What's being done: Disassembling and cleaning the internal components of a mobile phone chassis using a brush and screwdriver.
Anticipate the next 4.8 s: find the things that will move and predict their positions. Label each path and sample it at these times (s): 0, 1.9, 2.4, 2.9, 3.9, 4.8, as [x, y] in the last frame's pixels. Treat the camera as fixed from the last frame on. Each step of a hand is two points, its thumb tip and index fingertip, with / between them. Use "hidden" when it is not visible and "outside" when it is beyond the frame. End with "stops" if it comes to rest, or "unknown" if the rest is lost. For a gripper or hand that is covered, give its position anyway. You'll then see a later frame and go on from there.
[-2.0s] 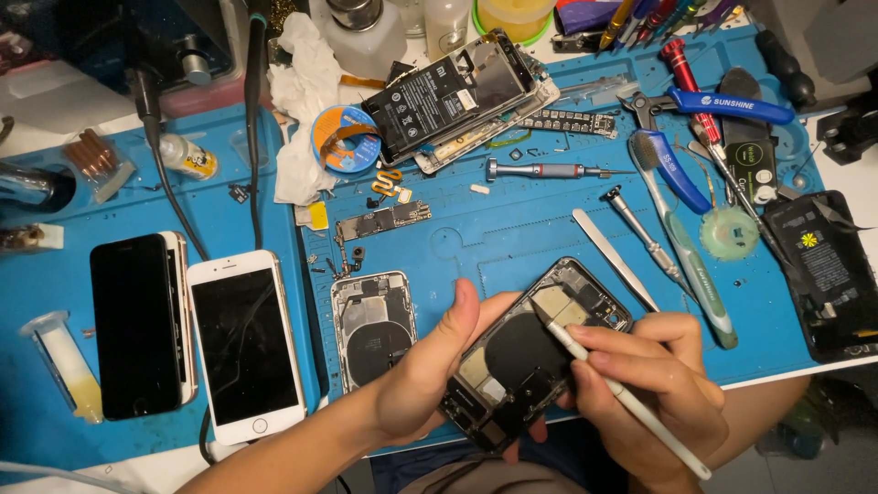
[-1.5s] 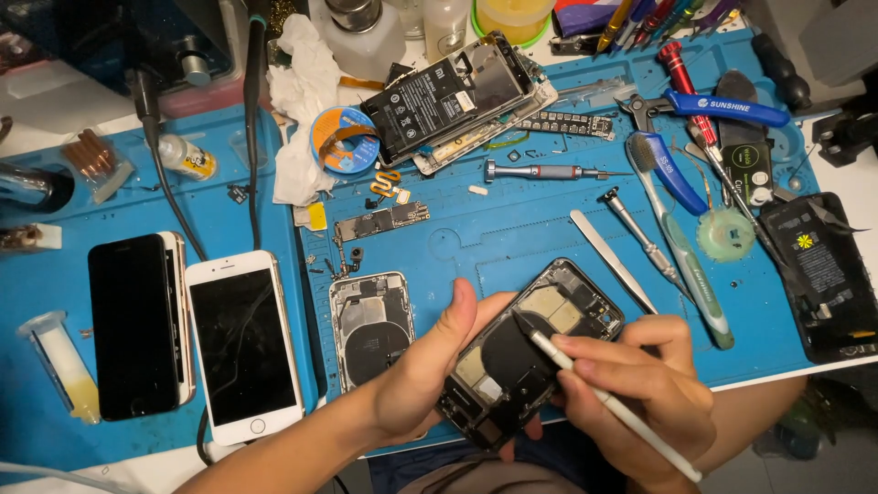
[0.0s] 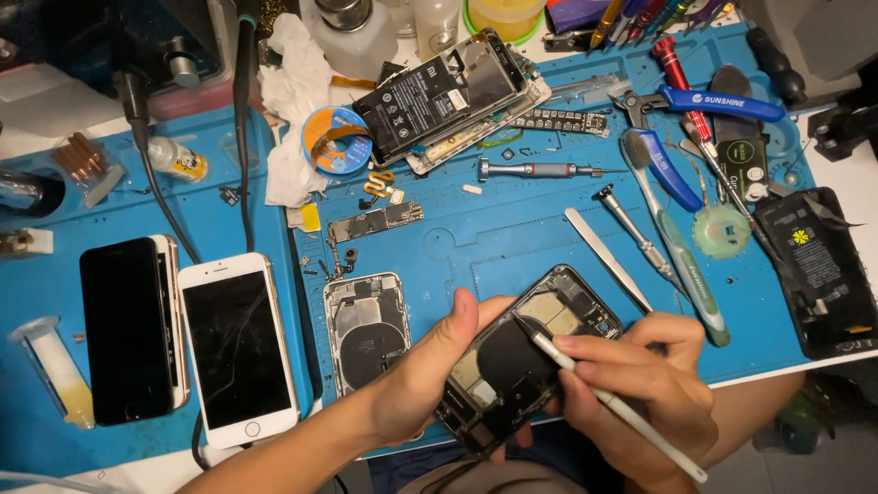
opened black phone chassis: [524, 360] [519, 385] [526, 378] [525, 369] [520, 338] [519, 325]
white craft knife: [616, 403] [768, 322] hidden hidden [811, 344] [809, 337]
green and white toothbrush: [672, 239] [672, 239] [672, 239] [672, 239] [680, 296] [687, 287]
left hand: [467, 291]/[560, 318] [479, 290]/[545, 386] [479, 292]/[560, 371] [468, 287]/[558, 345] [472, 280]/[539, 325] [469, 285]/[528, 286]
right hand: [565, 367]/[580, 369] [683, 323]/[757, 306] outside [830, 444]/outside [711, 330]/[775, 355] [718, 322]/[769, 346]

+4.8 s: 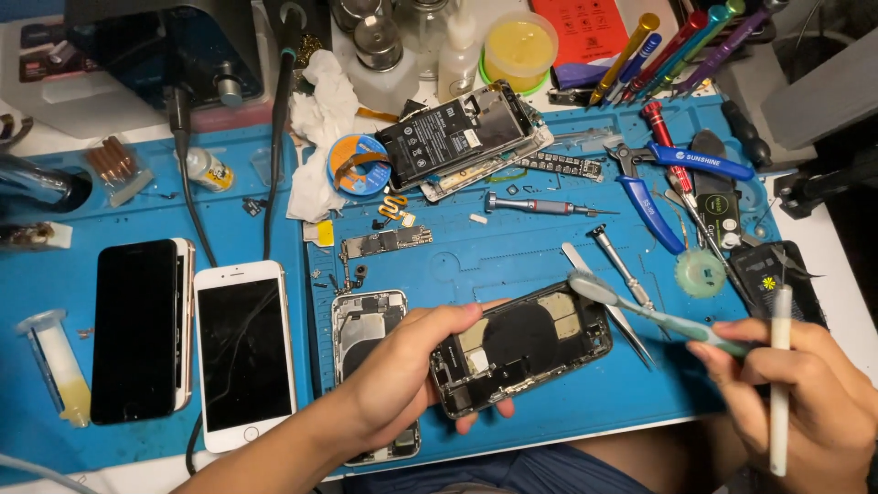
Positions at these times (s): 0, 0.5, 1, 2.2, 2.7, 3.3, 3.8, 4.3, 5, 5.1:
opened black phone chassis: [521, 346] [521, 353] [522, 362] [514, 349] [520, 359] [519, 334] [525, 336] [525, 328] [505, 294] [505, 291]
white craft knife: [779, 370] [706, 358] [795, 352] [696, 340] [655, 361] [664, 353] [746, 352] [792, 354] [756, 376] [749, 380]
green and white toothbrush: [672, 321] [606, 325] [688, 318] [592, 314] [552, 340] [563, 328] [637, 310] [681, 296] [661, 314] [655, 317]
left hand: [479, 306]/[530, 311] [484, 311]/[535, 332] [482, 312]/[535, 342] [452, 301]/[529, 329] [454, 284]/[545, 343] [463, 292]/[534, 321] [477, 310]/[542, 321] [479, 308]/[540, 301] [455, 297]/[503, 265] [453, 297]/[501, 264]
right hand: [700, 355]/[744, 378] [649, 354]/[670, 362] [733, 344]/[753, 357] [629, 334]/[660, 352] [586, 360]/[620, 367] [595, 346]/[633, 363] [671, 327]/[707, 358] [710, 319]/[751, 357] [682, 344]/[726, 384] [673, 348]/[717, 388]

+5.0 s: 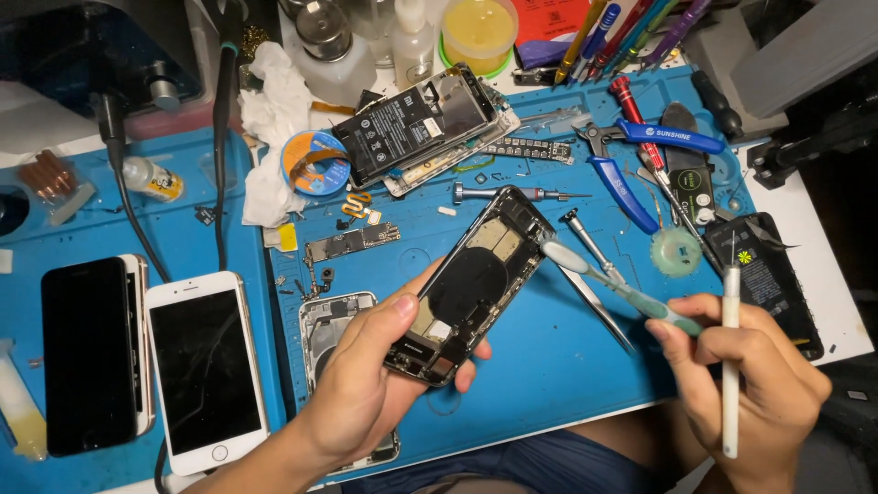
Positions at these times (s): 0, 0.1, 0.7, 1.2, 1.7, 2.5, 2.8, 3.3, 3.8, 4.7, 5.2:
opened black phone chassis: [469, 288] [469, 286] [459, 273] [447, 268] [454, 267] [457, 268] [450, 264] [432, 252] [428, 250] [443, 262] [450, 266]
white craft knife: [730, 354] [722, 358] [673, 386] [659, 397] [643, 409] [664, 410] [634, 411] [633, 412] [646, 414] [602, 411] [634, 410]
green and white toothbrush: [634, 296] [628, 299] [585, 336] [575, 344] [559, 381] [561, 379] [544, 378] [544, 364] [546, 401] [525, 368] [545, 381]
left hand: [414, 296]/[468, 257] [412, 297]/[466, 257] [403, 293]/[453, 250] [393, 277]/[439, 237] [397, 279]/[444, 240] [398, 288]/[444, 243] [395, 284]/[434, 240] [371, 265]/[414, 223] [368, 269]/[411, 224] [388, 274]/[441, 233] [393, 273]/[448, 239]
right hand: [656, 326]/[700, 363] [647, 330]/[692, 368] [605, 357]/[642, 395] [588, 372]/[623, 405] [579, 397]/[612, 438] [586, 401]/[620, 432] [566, 397]/[595, 426] [558, 394]/[594, 431] [574, 412]/[618, 453] [536, 397]/[578, 438] [567, 405]/[601, 451]

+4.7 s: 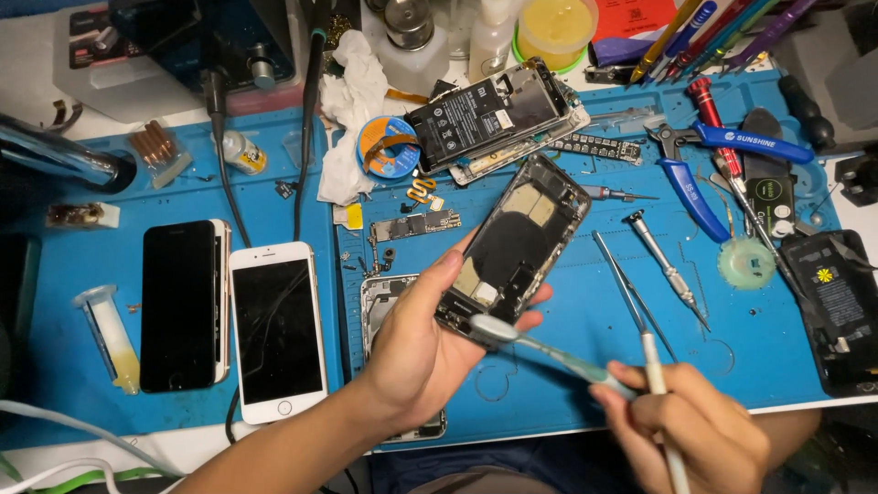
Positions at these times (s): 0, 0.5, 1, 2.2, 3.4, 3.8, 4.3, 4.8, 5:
opened black phone chassis: [513, 251] [519, 255] [531, 263] [504, 266] [511, 265] [499, 261] [514, 269] [519, 276] [514, 271]
white craft knife: [663, 414] [696, 419] [616, 409] [819, 315] [668, 243] [683, 261] stops
green and white toothbrush: [579, 365] [598, 380] [540, 353] [711, 259] stops
left hand: [462, 257]/[511, 223] [466, 257]/[517, 230] [461, 253]/[537, 246] [477, 304]/[507, 231] [526, 353]/[536, 247] [524, 330]/[523, 242] [529, 330]/[534, 254] [530, 328]/[538, 259] [518, 344]/[536, 256]
right hand: [595, 393]/[635, 438] [624, 405]/[658, 454] [560, 379]/[593, 422] [774, 293]/[777, 276] [672, 269]/[673, 264] [760, 224]/[759, 209] [715, 70]/[724, 64] [664, 82]/[674, 63] [651, 74]/[679, 50]

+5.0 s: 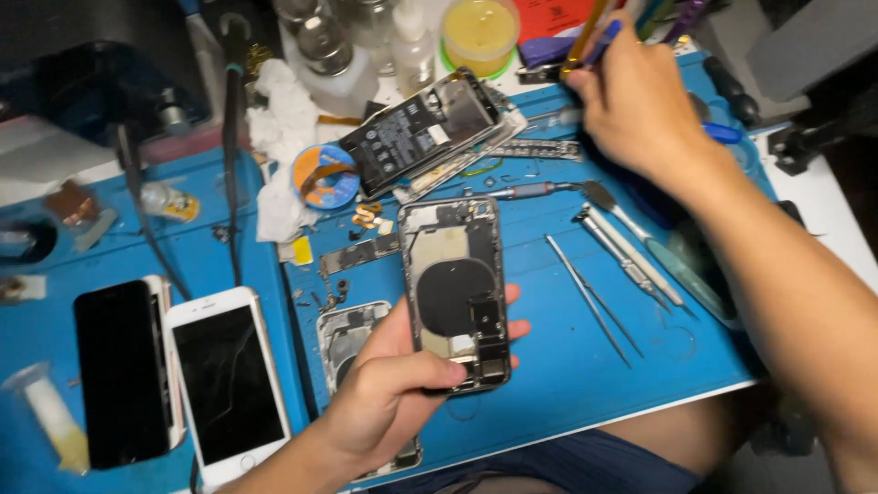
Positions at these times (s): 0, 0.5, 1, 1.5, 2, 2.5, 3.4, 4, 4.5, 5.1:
blue screwdriver: [601, 44] [654, 70] [638, 339] [610, 371] [567, 302] [524, 300] stops
gray screwdriver with red rings: [521, 189] [521, 189] [521, 189] [521, 189] [521, 189] [521, 189] [611, 105] [625, 333] [579, 350] [566, 361]
left hand: [465, 372]/[479, 273] [455, 381]/[473, 267] [464, 378]/[475, 270] [465, 372]/[475, 266] [464, 359]/[471, 269] [471, 352]/[470, 269] [462, 342]/[466, 266] [470, 331]/[466, 274] stops
right hand: [576, 71]/[599, 44] [606, 91]/[625, 75] [597, 334]/[641, 322] [582, 357]/[616, 351] [575, 334]/[579, 300] [598, 224]/[590, 207] [593, 144]/[617, 124] [583, 336]/[696, 336] [546, 354]/[634, 376] [538, 370]/[592, 364]

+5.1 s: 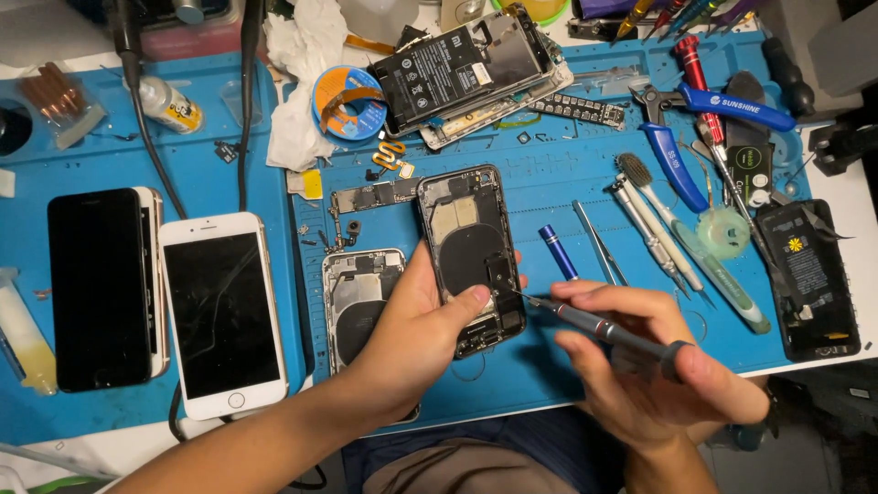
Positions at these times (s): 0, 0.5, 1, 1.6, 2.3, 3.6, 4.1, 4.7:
gray screwdriver with red rings: [606, 331] [619, 331] [610, 330] [603, 308] [602, 317] [613, 318] [622, 312] [616, 323]
right hand: [570, 337]/[641, 336] [625, 346]/[650, 337] [629, 354]/[683, 363] [606, 356]/[685, 324] [583, 329]/[680, 340] [587, 338]/[688, 332] [584, 337]/[696, 323] [612, 342]/[696, 332]

